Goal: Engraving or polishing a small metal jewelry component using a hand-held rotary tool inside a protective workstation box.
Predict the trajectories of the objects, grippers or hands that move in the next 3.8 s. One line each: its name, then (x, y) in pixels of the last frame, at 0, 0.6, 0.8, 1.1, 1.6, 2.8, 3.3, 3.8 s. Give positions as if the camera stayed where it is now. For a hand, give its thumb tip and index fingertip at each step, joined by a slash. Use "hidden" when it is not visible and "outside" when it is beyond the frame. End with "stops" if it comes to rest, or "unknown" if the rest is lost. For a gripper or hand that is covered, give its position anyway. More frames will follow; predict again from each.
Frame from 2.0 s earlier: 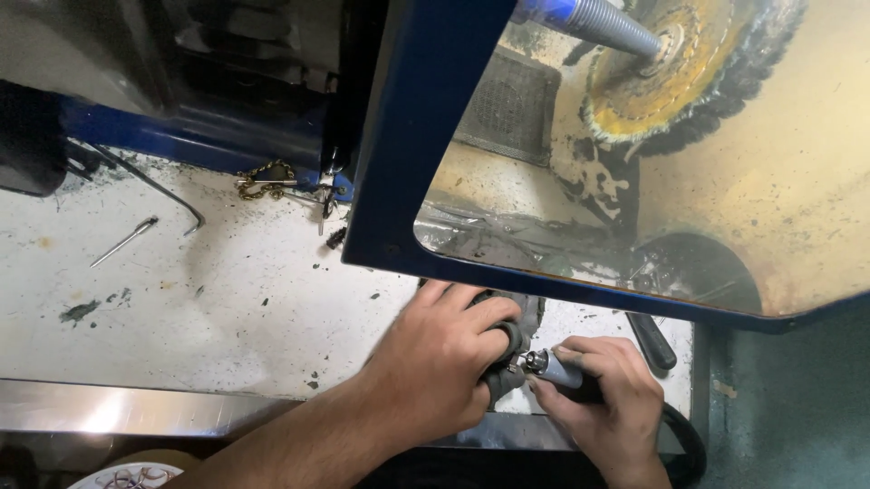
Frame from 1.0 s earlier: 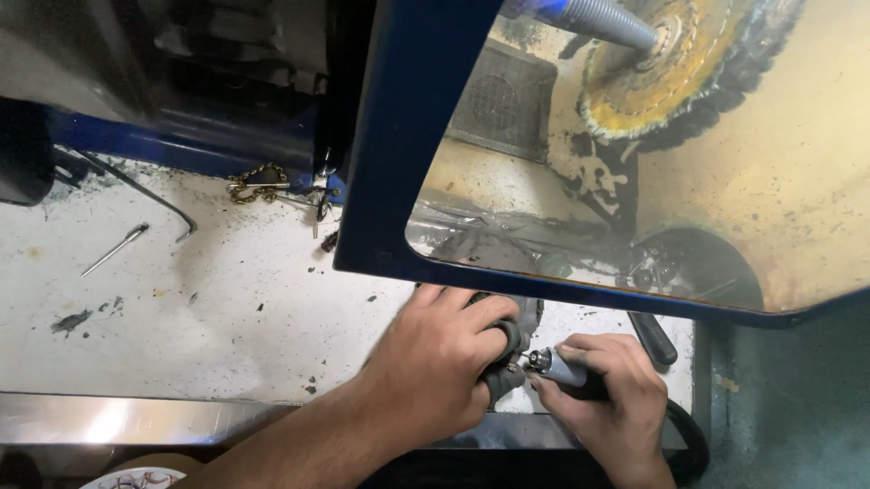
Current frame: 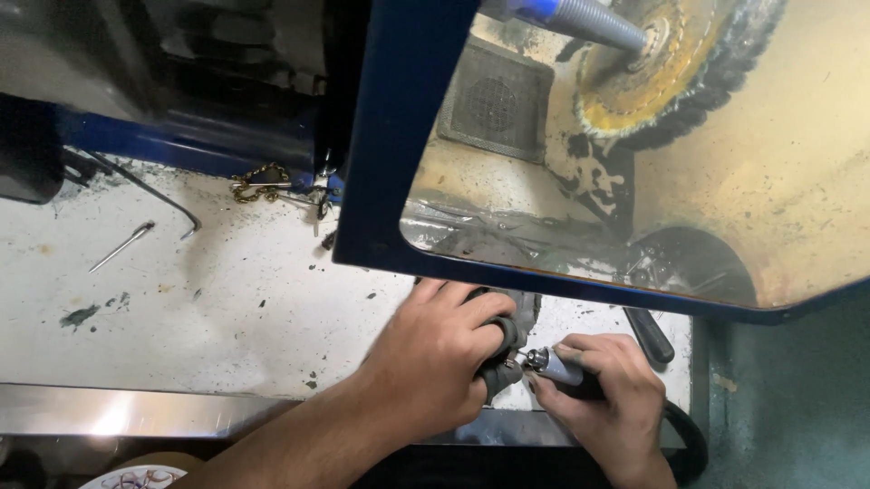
gray rotary tool handpiece: (563, 368) (602, 342) (580, 339) (591, 360) (606, 342) (577, 335) (547, 311) (563, 315)
small metal ring: (510, 359) (511, 364) (509, 355) (511, 370) (513, 355) (478, 330) stops
left hand: (471, 365)/(490, 353) (467, 358)/(498, 339) (468, 359)/(498, 328) (481, 372)/(493, 360) (465, 354)/(477, 334) (431, 349)/(448, 329) (431, 347)/(456, 298) (425, 343)/(439, 317)
right hand: (528, 374)/(561, 351) (549, 356)/(607, 303) (520, 367)/(576, 294) (527, 382)/(583, 318) (528, 359)/(592, 306) (545, 338)/(564, 302) (494, 335)/(534, 304) (510, 332)/(554, 316)

